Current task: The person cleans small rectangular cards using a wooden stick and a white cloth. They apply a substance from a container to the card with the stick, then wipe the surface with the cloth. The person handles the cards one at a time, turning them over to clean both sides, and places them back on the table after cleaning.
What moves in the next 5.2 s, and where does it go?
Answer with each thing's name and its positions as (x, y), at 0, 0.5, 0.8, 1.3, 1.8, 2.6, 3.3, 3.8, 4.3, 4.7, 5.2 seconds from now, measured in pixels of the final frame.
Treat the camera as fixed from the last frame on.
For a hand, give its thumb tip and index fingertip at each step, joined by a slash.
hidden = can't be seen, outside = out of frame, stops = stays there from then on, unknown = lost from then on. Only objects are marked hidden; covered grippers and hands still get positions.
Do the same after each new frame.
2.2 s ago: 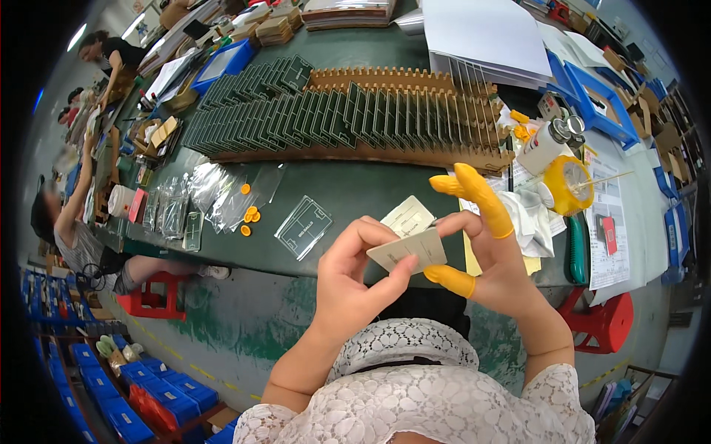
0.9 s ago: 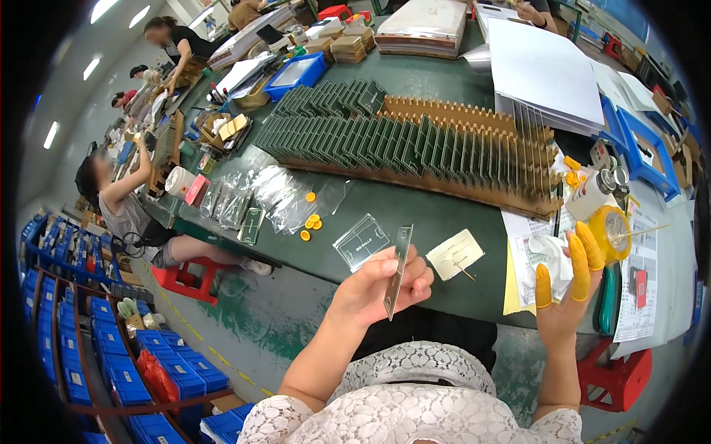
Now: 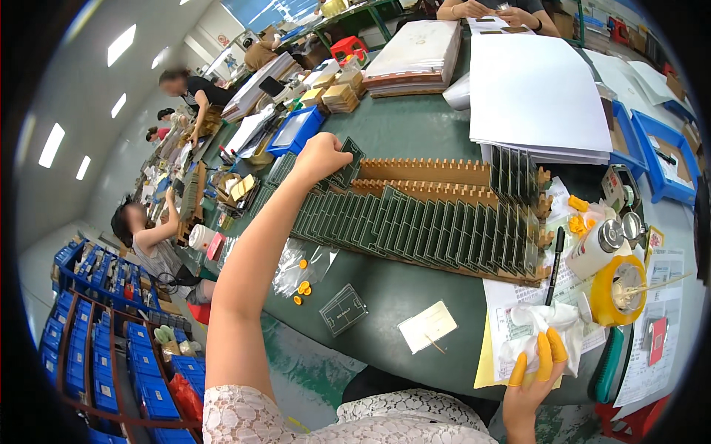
left hand: (347, 160)/(332, 157) (353, 168)/(341, 165) (406, 156)/(405, 115) outside outside outside outside outside outside outside outside
right hand: (525, 359)/(541, 337) (523, 359)/(539, 337) (531, 357)/(547, 334) (536, 347)/(552, 327) (540, 346)/(556, 327) (542, 343)/(552, 324) (546, 342)/(556, 323) (542, 343)/(548, 327) (534, 346)/(537, 329) stops

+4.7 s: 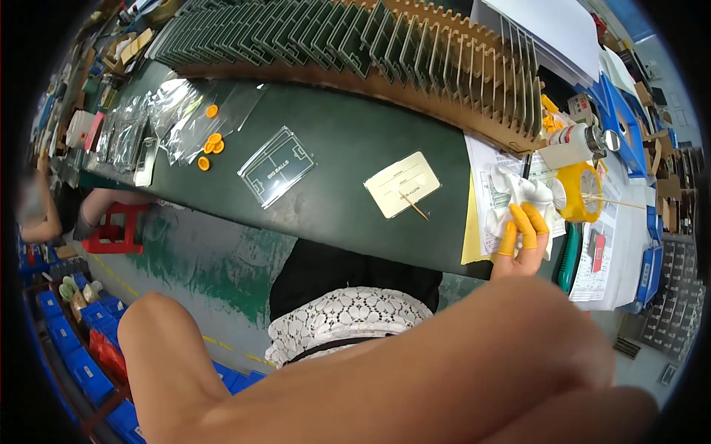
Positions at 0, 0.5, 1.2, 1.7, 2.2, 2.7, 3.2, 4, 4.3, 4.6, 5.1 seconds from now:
green football-pitch card with metallic back: (277, 168) (277, 168) (277, 168) (284, 165) (275, 166) (346, 236) (314, 197) (343, 215) (360, 212) (358, 228) (355, 228)
clear plastic sleeve: (276, 165) (276, 165) (276, 165) (283, 163) (276, 165) (348, 236) (317, 191) (156, 133) (177, 112) stops
left hand: (519, 421)/(549, 395) (536, 403)/(557, 370) (226, 157)/(264, 202) (279, 189)/(255, 154) (266, 165)/(256, 154) (330, 231)/(324, 218) (290, 186)/(280, 170) (151, 118)/(148, 122) (291, 232)/(293, 160) (362, 290)/(366, 175) (359, 260)/(364, 196)
right hand: (510, 224)/(515, 208) (508, 227)/(511, 211) (523, 229)/(529, 212) (461, 218)/(464, 200) (451, 214)/(454, 190) (396, 211)/(397, 158) (358, 244)/(387, 170) (386, 241)/(421, 174) (408, 234)/(449, 161) (400, 232)/(424, 164) (415, 234)/(440, 175)

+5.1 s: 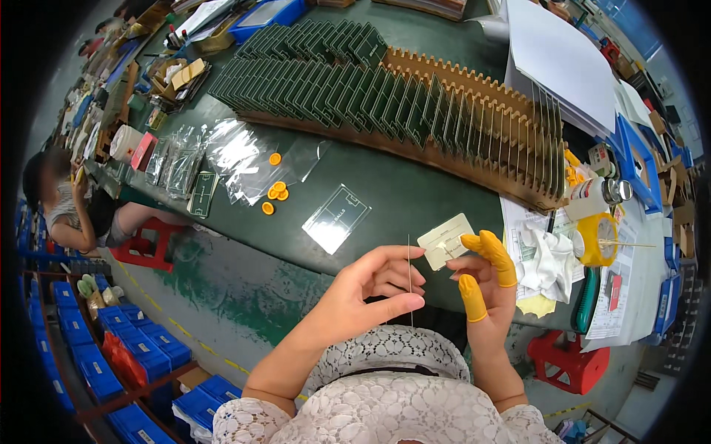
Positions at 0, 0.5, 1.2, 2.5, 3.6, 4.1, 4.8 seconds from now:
green football-pitch card with metallic back: (410, 277) (391, 266) (379, 259) (382, 264) (408, 273) (403, 270) (402, 269)
thin wooden stick: (448, 253) (450, 254) (452, 254) (457, 254) (440, 303) (436, 299) (433, 297)
left hand: (415, 304)/(420, 251) (404, 304)/(396, 241) (389, 293)/(377, 232) (394, 290)/(384, 235) (407, 306)/(412, 245) (404, 302)/(408, 240) (404, 302)/(406, 240)
right hand: (459, 284)/(482, 237) (483, 274)/(487, 236) (475, 274)/(475, 275) (467, 265)/(471, 252) (456, 312)/(464, 294) (453, 309)/(461, 292) (450, 306)/(459, 292)

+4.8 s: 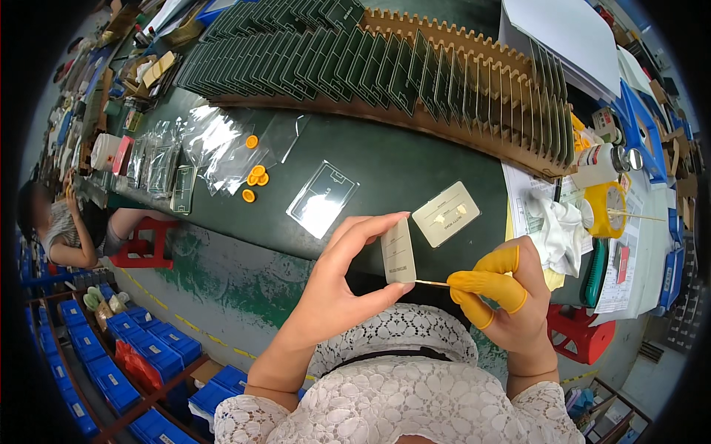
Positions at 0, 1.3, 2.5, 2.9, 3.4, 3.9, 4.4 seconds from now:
thin wooden stick: (433, 283) (435, 283) (438, 278) (439, 277) (440, 273) (437, 275) (442, 265)
left hand: (403, 288)/(400, 219) (403, 289)/(403, 221) (409, 297)/(408, 227) (411, 298)/(410, 226) (411, 297)/(407, 227) (412, 297)/(408, 228) (412, 297)/(410, 237)
right hand: (454, 291)/(463, 277) (455, 291)/(464, 275) (456, 289)/(465, 272) (456, 289)/(465, 273) (458, 287)/(467, 269) (456, 286)/(463, 267) (460, 280)/(467, 261)

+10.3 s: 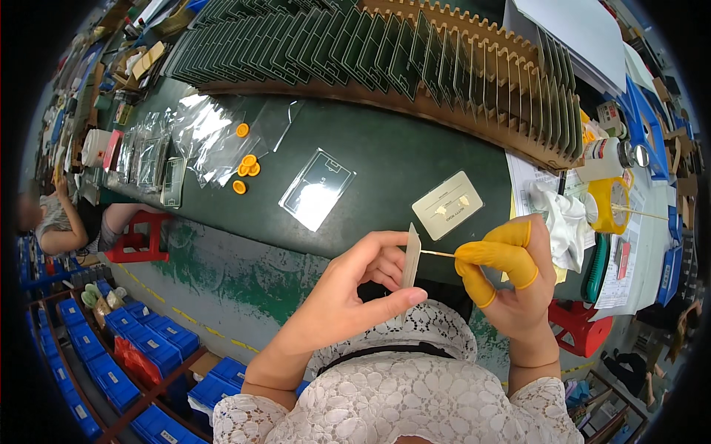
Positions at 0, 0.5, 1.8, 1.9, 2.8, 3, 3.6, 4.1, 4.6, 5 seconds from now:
green football-pitch card with metallic back: (411, 259) (411, 259) (383, 255) (381, 255) (379, 223) (374, 240) (371, 281) (358, 280) (406, 242) (380, 191)
thin wooden stick: (440, 253) hidden (456, 224) (460, 224) (525, 201) (523, 219) (551, 252) (564, 264) (533, 234) (521, 233)
left hand: (413, 299)/(414, 239) (413, 297)/(412, 239) (387, 267)/(389, 226) (385, 265)/(388, 226) (354, 217)/(388, 202) (348, 249)/(379, 223) (329, 300)/(379, 270) (302, 313)/(362, 259) (359, 251)/(414, 226) (346, 185)/(388, 170)

